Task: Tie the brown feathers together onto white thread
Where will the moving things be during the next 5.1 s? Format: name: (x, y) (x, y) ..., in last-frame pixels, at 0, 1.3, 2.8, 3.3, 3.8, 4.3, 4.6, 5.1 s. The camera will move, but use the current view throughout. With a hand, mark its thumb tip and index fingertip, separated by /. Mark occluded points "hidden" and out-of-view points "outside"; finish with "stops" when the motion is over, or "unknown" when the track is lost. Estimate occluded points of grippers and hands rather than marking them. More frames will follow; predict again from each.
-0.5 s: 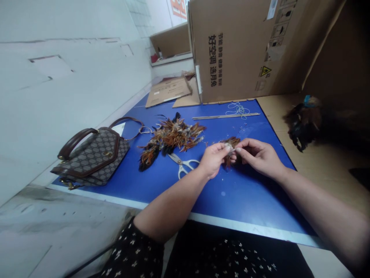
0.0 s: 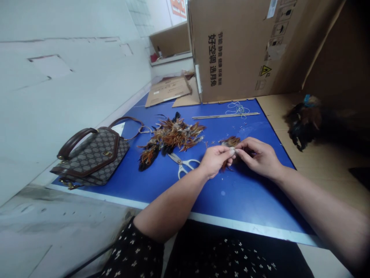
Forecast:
small bunch of brown feathers: (230, 156) (218, 142) (230, 149) (231, 151) (229, 155) stops
long bundle of brown and grey feathers: (234, 144) (249, 141) (256, 143) stops
left hand: (237, 151)/(234, 155) (221, 138)/(221, 140) (232, 145)/(232, 144) (234, 146)/(233, 147) (234, 146)/(233, 150) (238, 150)/(235, 156) (236, 148)/(234, 152) (233, 147)/(233, 150)
right hand: (237, 151)/(237, 152) (251, 145)/(250, 146) (233, 148)/(235, 147) (231, 151)/(232, 147) (238, 149)/(233, 146) (239, 150)/(231, 147) (237, 150)/(229, 144) (237, 151)/(228, 143)

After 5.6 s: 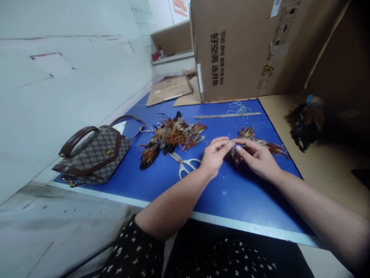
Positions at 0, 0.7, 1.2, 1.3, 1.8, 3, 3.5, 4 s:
small bunch of brown feathers: (235, 153) (237, 154) (235, 160) (235, 160) (236, 160) (236, 160) (236, 160) (232, 149)
left hand: (233, 144)/(234, 143) (239, 149)/(242, 150) (241, 152)/(241, 152) (239, 151)/(240, 151) (239, 149)/(240, 151) (238, 150)/(239, 151) (238, 150)/(239, 151) (228, 141)/(230, 142)
right hand: (236, 149)/(230, 141) (240, 151)/(238, 157) (237, 156)/(235, 160) stops

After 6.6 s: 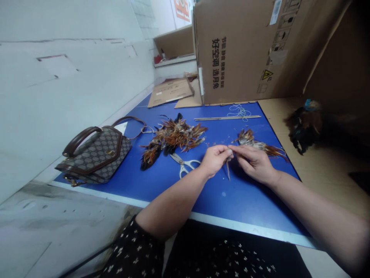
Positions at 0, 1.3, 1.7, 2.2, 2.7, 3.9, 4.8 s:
small bunch of brown feathers: (228, 162) (230, 156) (233, 160) (237, 160) (234, 160) (226, 160) (227, 161)
left hand: (236, 150)/(233, 155) (232, 146)/(233, 147) (237, 150)/(239, 150) (240, 153)/(243, 155) (237, 151)/(239, 152) (233, 147)/(233, 150) (236, 150)/(233, 156)
right hand: (239, 156)/(229, 147) (237, 154)/(232, 140) (236, 156)/(227, 155) (239, 155)/(236, 159) (234, 157)/(234, 161) (242, 154)/(231, 147) (242, 155)/(230, 148)

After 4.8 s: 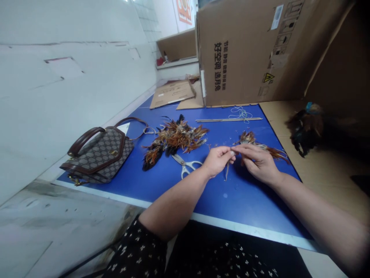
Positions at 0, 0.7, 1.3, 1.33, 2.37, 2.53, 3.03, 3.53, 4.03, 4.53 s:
small bunch of brown feathers: (229, 162) (232, 158) (237, 160) (237, 161) (224, 146) (232, 151) (229, 149) (223, 147) stops
left hand: (237, 152)/(235, 157) (235, 148)/(239, 148) (240, 153)/(245, 155) (240, 153)/(244, 154) (219, 138)/(222, 138) (231, 144)/(233, 145) (223, 140)/(226, 140) (216, 137)/(218, 136) (219, 139)/(221, 138) (218, 139)/(221, 138)
right hand: (243, 156)/(232, 150) (237, 155)/(230, 150) (239, 156)/(236, 159) (239, 156)/(235, 158) (236, 154)/(237, 156) (235, 156)/(235, 144) (234, 156)/(233, 162) (232, 160)/(235, 168) (234, 158)/(231, 162) (241, 148)/(237, 146)

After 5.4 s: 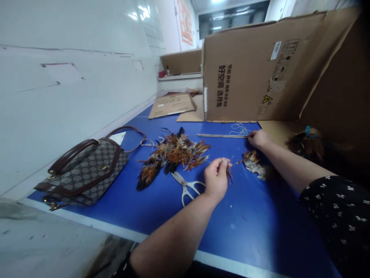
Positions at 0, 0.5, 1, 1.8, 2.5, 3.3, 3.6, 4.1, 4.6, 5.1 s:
small bunch of brown feathers: (228, 171) (229, 172) (228, 173) (227, 169) (227, 178) (234, 190) (233, 187) (231, 185) (234, 188) (228, 181)
white thread: (240, 130) (245, 127) (259, 134) (234, 155) (263, 161) (250, 177) (255, 178) (251, 174) (248, 180) (249, 173)
left hand: (225, 160)/(229, 162) (226, 160)/(230, 163) (227, 161)/(230, 162) (225, 157)/(227, 158) (229, 162)/(229, 165) (245, 175)/(243, 179) (243, 173)/(241, 176) (240, 171)/(238, 174) (244, 176)/(242, 179) (236, 167)/(234, 170)
right hand: (248, 139)/(248, 138) (261, 108)/(259, 114) (291, 53)/(291, 68) (236, 153)/(232, 147) (294, 157)/(294, 154) (249, 184)/(242, 176) (258, 178)/(256, 182) (258, 176)/(251, 171) (247, 186)/(239, 181) (256, 179)/(254, 182)

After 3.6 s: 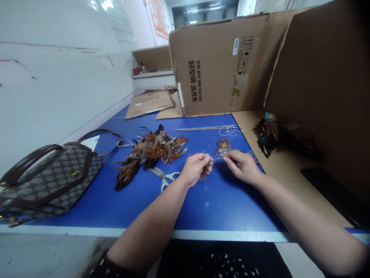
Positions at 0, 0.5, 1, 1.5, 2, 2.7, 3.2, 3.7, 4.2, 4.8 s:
small bunch of brown feathers: (205, 171) (204, 169) (206, 171) (201, 166) (205, 169) (205, 171) (202, 168) (193, 153) (197, 152) (199, 153)
white thread: (220, 159) (218, 156) (215, 162) (216, 156) (218, 160) (216, 161) (214, 161) (211, 171) (212, 169) (212, 168)
left hand: (211, 157)/(212, 160) (210, 156)/(210, 159) (213, 159)/(213, 163) (206, 152)/(206, 156) (209, 155)/(212, 159) (213, 159)/(213, 162) (208, 154)/(208, 158) (196, 146)/(197, 150) (200, 148)/(201, 152) (201, 149)/(203, 153)
right hand: (225, 159)/(224, 163) (226, 158)/(221, 155) (217, 168)/(211, 165) (223, 161)/(223, 163) (221, 163)/(220, 165) (221, 164)/(218, 165) (221, 165)/(219, 166) (218, 169)/(214, 163) (218, 161)/(213, 154) (217, 161)/(214, 160)

